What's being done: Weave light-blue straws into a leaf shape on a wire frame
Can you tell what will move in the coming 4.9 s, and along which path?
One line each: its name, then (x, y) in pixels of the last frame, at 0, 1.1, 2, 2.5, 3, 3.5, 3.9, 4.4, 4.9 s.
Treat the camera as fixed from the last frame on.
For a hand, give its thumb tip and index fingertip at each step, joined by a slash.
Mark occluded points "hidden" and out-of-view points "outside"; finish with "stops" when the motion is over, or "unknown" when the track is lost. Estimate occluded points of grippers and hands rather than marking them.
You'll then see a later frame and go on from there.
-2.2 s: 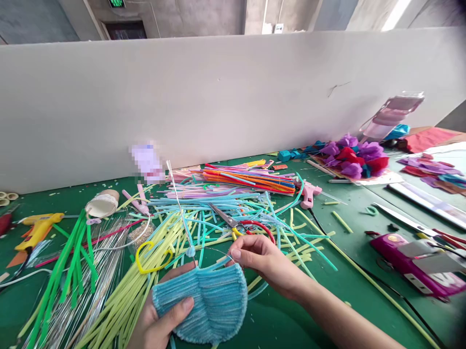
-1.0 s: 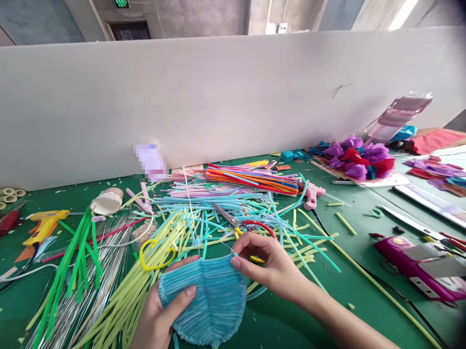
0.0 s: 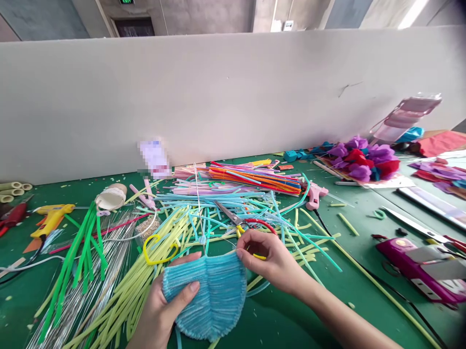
light-blue woven leaf on wire frame: (209, 295) (211, 298) (215, 287) (220, 292) (216, 317) (225, 322) (228, 318) (223, 285) (229, 253)
right hand: (235, 252)/(239, 257) (237, 257)/(244, 258) (239, 247)/(248, 249) (241, 242)/(249, 248) (232, 252)/(234, 265) (221, 264)/(227, 279) (223, 258)/(230, 275) (236, 238)/(234, 249) (263, 217)/(253, 223)

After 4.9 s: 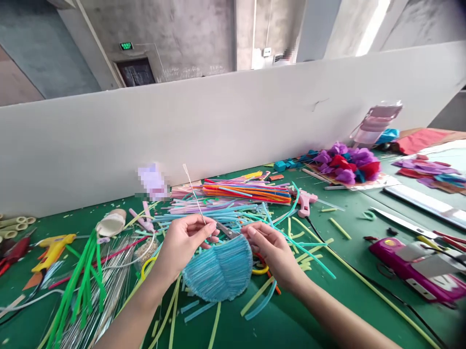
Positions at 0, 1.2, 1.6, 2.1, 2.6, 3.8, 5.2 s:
light-blue woven leaf on wire frame: (220, 269) (212, 270) (203, 280) (207, 275) (217, 234) (232, 257) (226, 267)
left hand: (216, 223)/(215, 226) (195, 210)/(202, 214) (195, 209)/(200, 213) (187, 206)/(191, 207) (191, 204)/(200, 202) (231, 243)/(226, 242) (231, 241)/(229, 244)
right hand: (248, 229)/(242, 236) (240, 248)/(240, 252) (236, 249)/(234, 251) (233, 243)/(228, 244) (238, 239)/(236, 237) (242, 240)/(237, 239) (242, 242)/(243, 245)

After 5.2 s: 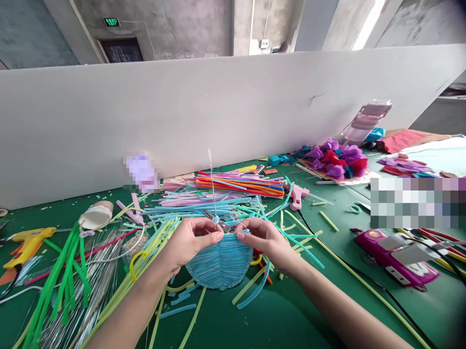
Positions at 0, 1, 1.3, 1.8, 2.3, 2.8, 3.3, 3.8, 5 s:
light-blue woven leaf on wire frame: (220, 260) (220, 258) (220, 260) (218, 257) (216, 260) (214, 262) (213, 264) (218, 255) (168, 260)
left hand: (226, 234)/(223, 236) (226, 231)/(224, 235) (226, 232)/(224, 236) (224, 229)/(221, 232) (222, 229)/(218, 231) (210, 213)/(215, 220) (217, 220)/(215, 219) (221, 226)/(217, 221) (129, 256)/(150, 245)
right hand: (237, 235)/(238, 237) (244, 234)/(238, 230) (244, 232)/(239, 231) (247, 232)/(248, 230) (240, 234)/(244, 231) (238, 228)/(235, 229) (231, 244)/(234, 242) (228, 247)/(229, 246) (249, 239)/(245, 235)

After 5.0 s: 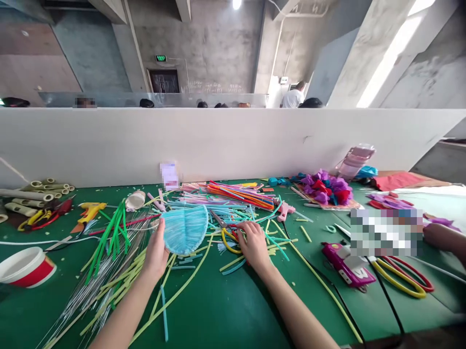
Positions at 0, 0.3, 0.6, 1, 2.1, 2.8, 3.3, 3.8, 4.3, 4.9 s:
light-blue woven leaf on wire frame: (185, 229) (213, 273) (214, 268) (213, 267) (220, 289) (220, 292) (220, 292) (220, 292) (220, 292) (221, 296)
light-blue fuzzy straw: hidden hidden hidden (213, 200) (261, 258) (250, 254) (249, 252) (253, 252) (249, 253) (244, 250)
left hand: (165, 220)/(174, 219) (200, 250)/(203, 249) (202, 253)/(204, 246) (200, 256)/(200, 245) (210, 265)/(211, 243) (208, 257)/(210, 259) (207, 257)/(213, 255) (208, 259)/(213, 257) (210, 258)/(211, 258) (209, 259)/(213, 267)
right hand: (239, 228)/(237, 226) (238, 220)/(237, 217) (231, 213)/(232, 207) (229, 196)/(230, 196) (325, 247)/(324, 248) (298, 239)/(295, 240) (295, 238)/(292, 239) (306, 236)/(302, 235) (295, 229)/(291, 232) (284, 231)/(281, 232)

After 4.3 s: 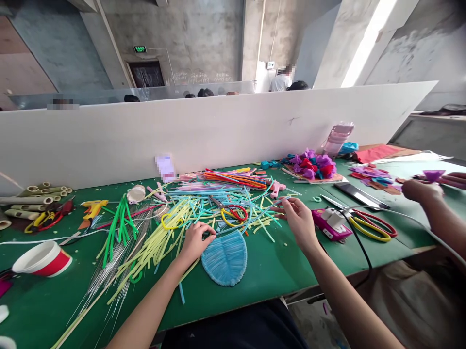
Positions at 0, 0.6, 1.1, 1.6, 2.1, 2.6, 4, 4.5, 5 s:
light-blue woven leaf on wire frame: (225, 258) (225, 260) (224, 255) (227, 253) (225, 253) (224, 264) stops
light-blue fuzzy straw: (246, 225) (242, 222) (237, 232) (229, 236) (229, 235) (225, 229) (211, 231) stops
left hand: (213, 235)/(214, 235) (212, 235)/(217, 241) (211, 231)/(216, 236) (215, 226)/(216, 231) (211, 236)/(215, 233) (214, 231)/(216, 230) (216, 232)/(218, 232) (208, 228)/(210, 230) (194, 227)/(194, 229)
right hand: (283, 198)/(281, 202) (274, 200)/(272, 203) (253, 211)/(246, 210) (237, 221)/(231, 225) (234, 229)/(228, 219) (230, 229)/(225, 226) (220, 232)/(218, 235) (229, 227)/(228, 231) (240, 222)/(239, 227)

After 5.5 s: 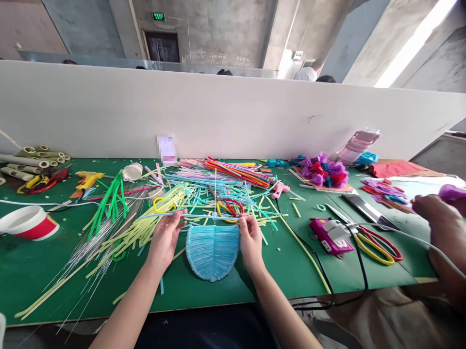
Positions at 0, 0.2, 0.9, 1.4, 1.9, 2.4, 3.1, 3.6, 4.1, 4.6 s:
left hand: (179, 214)/(180, 214) (179, 214)/(180, 215) (181, 211)/(184, 207) (203, 226)/(201, 216) (204, 227)/(204, 218) (204, 229)/(204, 222) (205, 231)/(206, 224) (203, 229)/(204, 222) (205, 229)/(206, 224) (201, 223)/(200, 215)
right hand: (244, 217)/(240, 220) (244, 217)/(240, 221) (239, 213)/(237, 219) (234, 215)/(230, 218) (230, 218)/(228, 217) (230, 217)/(228, 218) (227, 221)/(227, 226) (225, 222)/(225, 222) (227, 218)/(221, 221) (223, 222)/(222, 222)

